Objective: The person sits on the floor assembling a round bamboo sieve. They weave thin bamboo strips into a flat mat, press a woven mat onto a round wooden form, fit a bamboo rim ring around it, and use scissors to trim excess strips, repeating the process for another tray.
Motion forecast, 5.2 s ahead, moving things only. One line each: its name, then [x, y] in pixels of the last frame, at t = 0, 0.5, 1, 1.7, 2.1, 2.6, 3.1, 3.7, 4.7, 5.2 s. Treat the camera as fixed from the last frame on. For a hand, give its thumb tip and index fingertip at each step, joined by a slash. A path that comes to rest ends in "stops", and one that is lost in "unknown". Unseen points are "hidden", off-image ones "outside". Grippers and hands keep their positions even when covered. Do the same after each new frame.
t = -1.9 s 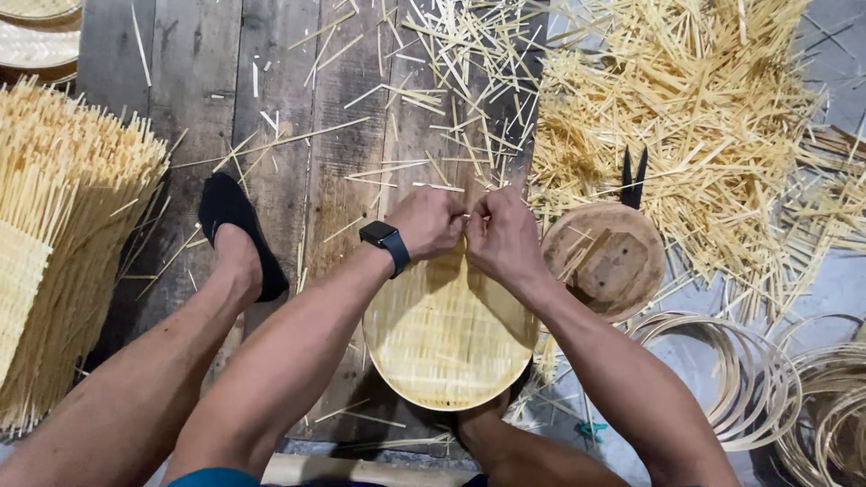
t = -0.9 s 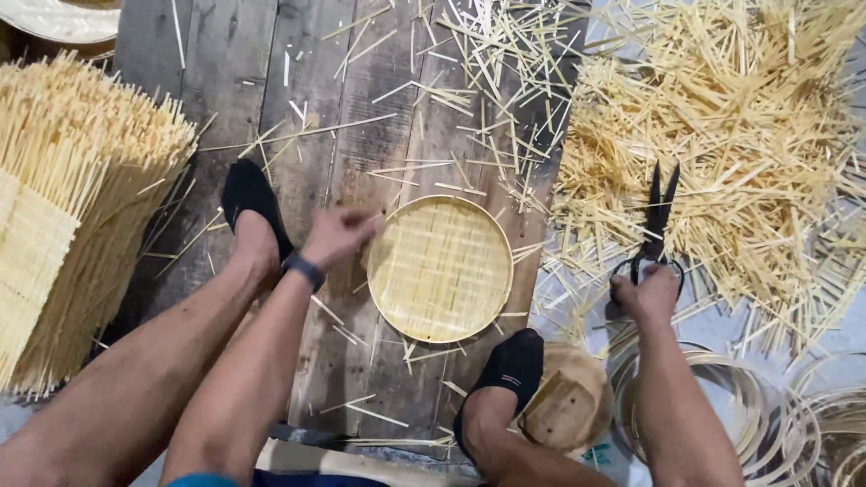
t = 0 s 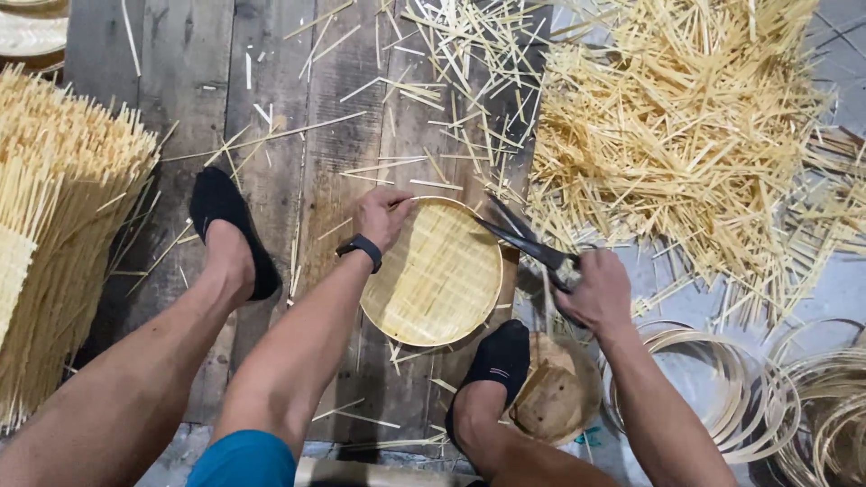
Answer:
round woven bamboo tray: [432, 272] [435, 275] [396, 239] outside outside outside outside outside outside hidden
black scissors: [544, 253] [524, 238] [602, 257] [619, 245] stops
round wooden form with handle: [555, 387] [555, 387] [555, 387] [557, 379] [622, 349] [444, 232] [422, 245] [422, 245] hidden hidden
woven bamboo mat: [12, 277] [12, 277] [12, 277] [12, 277] [12, 277] [12, 277] outside [268, 122] [444, 220] [446, 220]
left hand: [414, 203]/[410, 196] [423, 206]/[421, 198] [339, 268]/[334, 256] [452, 267]/[453, 264] [469, 281]/[471, 280] [391, 215]/[395, 207] [54, 282]/outside [336, 225]/[348, 197] [406, 263]/[371, 225] [425, 274]/[454, 247]
right hand: [556, 285]/[580, 267] [548, 252]/[567, 251] [595, 296]/[637, 281] [522, 404]/[563, 350] [589, 366]/[655, 313] [502, 261]/[497, 258] [556, 297]/[565, 285] [588, 263]/[533, 255] [484, 272]/[513, 242] [489, 270]/[519, 240]

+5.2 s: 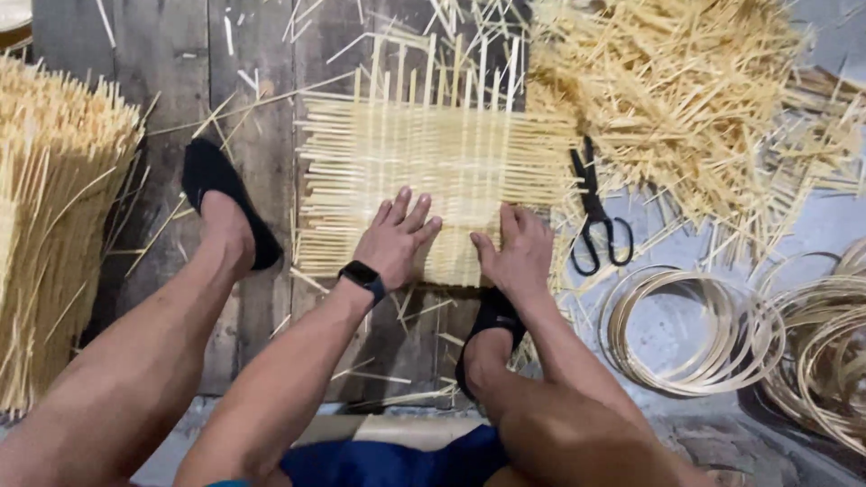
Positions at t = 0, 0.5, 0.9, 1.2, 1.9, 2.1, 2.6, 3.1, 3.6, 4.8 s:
woven bamboo mat: [430, 187] [434, 193] [438, 189] [440, 194] [445, 192] [445, 196] [448, 203] [427, 188] stops
bamboo rim ring: hidden hidden hidden [721, 285] [760, 291] [758, 299] [786, 323] [801, 215] [604, 233] [499, 129]
left hand: [409, 247]/[437, 218] [418, 255]/[447, 219] [422, 264]/[450, 219] [424, 274]/[454, 222] [428, 273]/[457, 221] [432, 275]/[461, 219] [430, 262]/[460, 225] [645, 269]/[635, 154] [480, 229]/[474, 196] [357, 100]/[401, 106]
right hand: [474, 237]/[501, 205] [604, 341]/[645, 344] [625, 321]/[637, 314] [641, 297]/[662, 287] [696, 328]/[704, 322] [696, 322]/[697, 326] [736, 317]/[740, 332] [801, 322]/[773, 321] [603, 320]/[648, 292] [764, 53]/[715, 92]

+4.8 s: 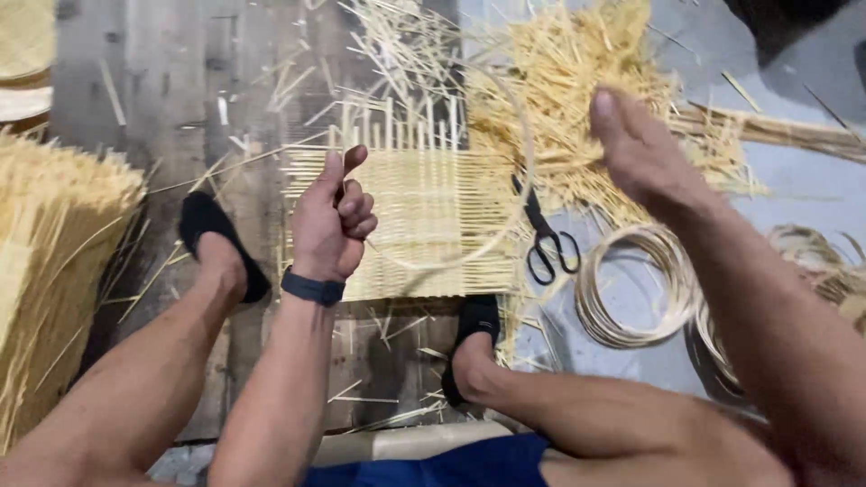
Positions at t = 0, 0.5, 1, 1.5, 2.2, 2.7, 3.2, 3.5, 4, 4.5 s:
woven bamboo mat: [413, 216] [413, 216] [413, 216] [413, 216] [413, 216] [413, 216] [413, 216] [413, 216] [395, 205] [403, 202]
bamboo rim ring: [440, 165] [421, 233] [396, 216] [396, 214] [388, 233] [389, 228] [394, 231] [395, 243] [400, 227] [399, 230]
left hand: [328, 152]/[363, 155] [329, 192]/[339, 211] [295, 191]/[319, 205] [301, 201]/[319, 216] [324, 236]/[316, 231] [327, 233]/[317, 228] [331, 238]/[321, 231] [331, 247]/[321, 243] [389, 166]/[390, 172] [399, 166]/[399, 160]
right hand: [599, 96]/[585, 126] [491, 157]/[480, 192] [493, 174]/[469, 200] [483, 175]/[459, 201] [453, 220]/[457, 215] [450, 214]/[454, 210] [457, 218]/[462, 217] [458, 229]/[462, 226] [378, 290]/[367, 258] [366, 287]/[368, 257]

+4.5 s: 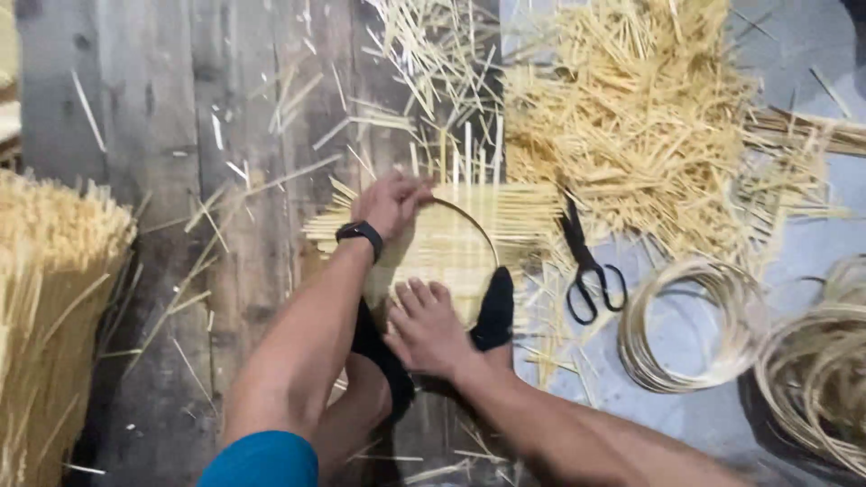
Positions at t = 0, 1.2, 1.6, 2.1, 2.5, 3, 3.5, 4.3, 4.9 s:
black scissors: [583, 257] [583, 257] [583, 257] [583, 257] [574, 258] [572, 310] [507, 263] [505, 240] [612, 269]
round wooden form with handle: hidden hidden hidden [435, 186] [424, 248] [423, 259] [424, 269] [430, 271] [438, 261]
woven bamboo mat: [436, 257] [419, 274] [419, 261] [443, 187] [433, 252] [431, 257] [429, 267] [437, 269] [449, 261]
bamboo rim ring: [428, 268] [418, 282] [418, 272] [426, 177] [424, 248] [421, 259] [424, 269] [430, 271] [437, 262]
left hand: [430, 195]/[430, 184] [416, 188]/[415, 197] [386, 187]/[383, 202] [404, 198]/[363, 183] [430, 301]/[436, 276] [460, 288]/[426, 212] [470, 284]/[418, 222] [465, 307]/[451, 231] [474, 305]/[469, 236]
right hand: [389, 338]/[392, 304] [465, 206]/[470, 217] [466, 198]/[470, 213] [642, 228]/[643, 222] [566, 296]/[598, 272] [557, 332]/[575, 338] [515, 291]/[542, 290] [512, 260]/[532, 241] [600, 290]/[585, 311]

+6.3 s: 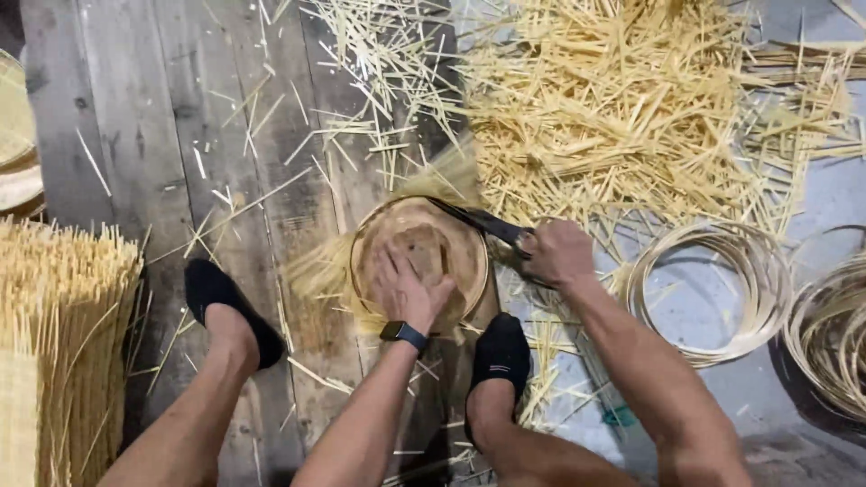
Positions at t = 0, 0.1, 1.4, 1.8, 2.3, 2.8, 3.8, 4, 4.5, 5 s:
black scissors: [503, 230] [510, 226] [480, 226] [480, 222] [471, 225] [478, 229] [478, 227] [497, 225] [522, 238] [557, 207]
round wooden form with handle: [419, 262] [421, 252] [423, 277] [422, 280] [420, 278] [421, 282] [417, 282] [410, 272] [415, 281] [417, 281]
woven bamboo mat: [417, 261] [417, 253] [418, 273] [418, 276] [417, 274] [418, 279] [417, 281] [410, 272] [415, 281] [417, 281]
bamboo rim ring: [419, 262] [421, 252] [423, 277] [422, 280] [420, 278] [421, 282] [417, 282] [410, 272] [415, 281] [417, 281]
left hand: [449, 280]/[387, 238] [447, 276]/[382, 239] [428, 310]/[418, 246] [416, 312]/[429, 248] [449, 307]/[429, 254] [438, 323]/[440, 266] [450, 293]/[398, 238] [438, 287]/[380, 239] [433, 312]/[411, 240] [427, 310]/[432, 243]
right hand: [527, 260]/[547, 245] [536, 253]/[554, 242] [526, 252]/[544, 228] [517, 233]/[525, 225] [509, 249]/[527, 227] [511, 245]/[530, 225] [504, 243]/[527, 224] [528, 235]/[542, 229] [543, 253]/[552, 241] [567, 225]/[589, 228]

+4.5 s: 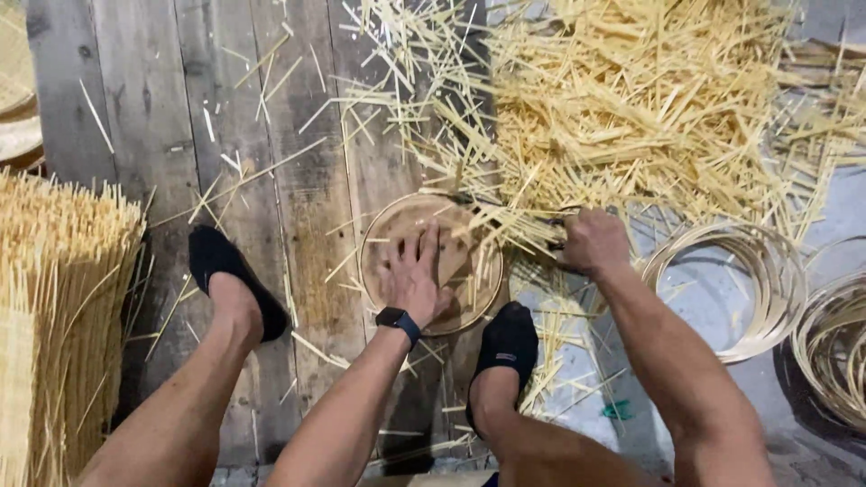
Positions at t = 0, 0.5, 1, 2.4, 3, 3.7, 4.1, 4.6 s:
black scissors: [544, 227] [581, 198] [584, 229] [572, 227] stops
round wooden form with handle: [432, 262] [434, 263] [442, 273] [449, 279] [452, 260] [441, 257] [496, 226] [488, 248]
woven bamboo mat: [432, 262] [434, 263] [442, 273] [449, 279] [452, 260] [441, 257] [486, 211] [454, 218]
bamboo rim ring: [432, 262] [434, 263] [442, 273] [449, 279] [452, 260] [441, 259] [488, 216] [460, 223]
left hand: [448, 295]/[431, 221] [442, 293]/[453, 226] [465, 207]/[442, 199] [395, 247]/[394, 246] [403, 290]/[405, 292] [412, 304]/[402, 310] [469, 256]/[454, 212] [407, 206]/[414, 187]
right hand: [561, 245]/[572, 233] [587, 219]/[609, 223] [582, 276]/[618, 231] [512, 284]/[512, 279] [509, 292]/[503, 299] [492, 298]/[488, 302] [467, 260]/[513, 218] [502, 268]/[532, 224]

